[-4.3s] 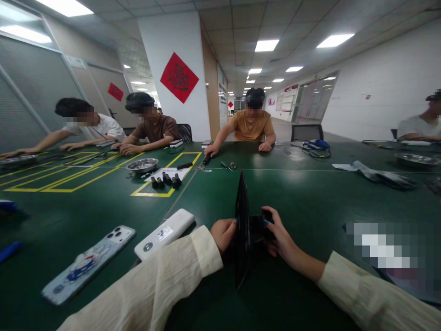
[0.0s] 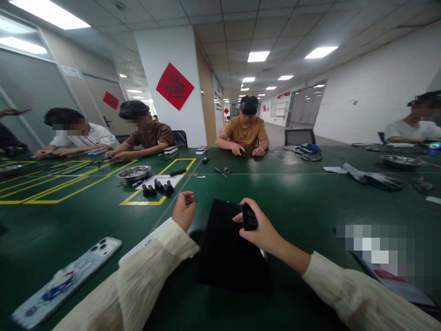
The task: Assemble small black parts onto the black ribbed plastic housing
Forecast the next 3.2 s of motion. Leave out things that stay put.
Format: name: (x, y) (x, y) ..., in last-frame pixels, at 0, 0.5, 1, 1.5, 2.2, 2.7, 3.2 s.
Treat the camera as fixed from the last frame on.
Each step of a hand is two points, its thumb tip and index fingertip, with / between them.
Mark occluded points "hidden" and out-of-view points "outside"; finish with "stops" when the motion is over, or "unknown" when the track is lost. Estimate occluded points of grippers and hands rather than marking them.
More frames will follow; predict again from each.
small black plastic part: (249, 217) (241, 219) (237, 227) stops
left hand: (195, 202)/(192, 196) (198, 205)/(195, 198) (201, 208)/(198, 202) (199, 205)/(201, 203) (199, 202)/(201, 205) (202, 207)/(205, 208) (201, 208)/(206, 216)
right hand: (241, 233)/(241, 206) (237, 235)/(233, 209) (234, 240)/(226, 210) (237, 255)/(234, 208) (213, 301)/(204, 266) (201, 288)/(200, 252) (192, 280)/(197, 243)

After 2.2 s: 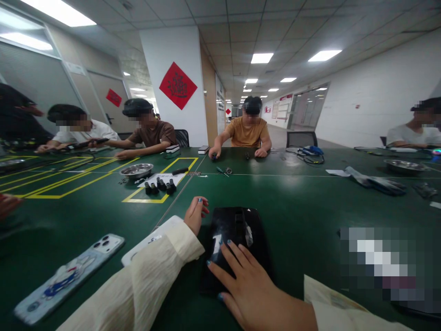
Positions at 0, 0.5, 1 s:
black ribbed plastic housing: (236, 248) (236, 242) (232, 239)
left hand: (204, 201)/(206, 203) (207, 206)/(209, 207) (206, 207)/(210, 215)
right hand: (219, 300)/(208, 265) (206, 287)/(205, 251) (197, 279)/(201, 242)

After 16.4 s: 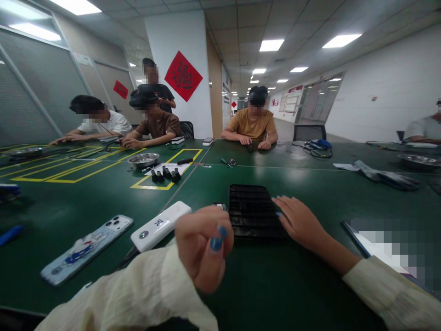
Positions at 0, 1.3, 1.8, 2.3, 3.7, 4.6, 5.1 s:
black ribbed plastic housing: (254, 211) (271, 188) (264, 198) (251, 213) (247, 213) (239, 217) (239, 217)
small black plastic part: hidden (221, 211) (218, 210) (208, 192) hidden (211, 215) (229, 214)
left hand: (212, 244)/(220, 250) (227, 215)/(225, 199) (225, 221)/(218, 196) (205, 190)/(197, 180) unknown
right hand: (282, 215)/(273, 201) (313, 192)/(304, 203) (302, 202)/(291, 205) (276, 231)/(267, 224) (290, 271)/(259, 235) (264, 266)/(238, 273) (245, 254)/(238, 212)

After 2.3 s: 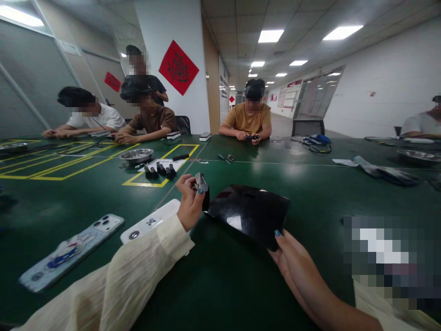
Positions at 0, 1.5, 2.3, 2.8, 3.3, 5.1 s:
black ribbed plastic housing: (249, 213) (245, 213) (236, 219) stops
small black plastic part: (203, 189) hidden (206, 214) (226, 213) (224, 218) (240, 187)
right hand: (276, 230)/(266, 222) (293, 279)/(258, 234) (264, 271)/(236, 278) (243, 257)/(235, 211) (224, 253)/(220, 213) (246, 197)/(238, 180)

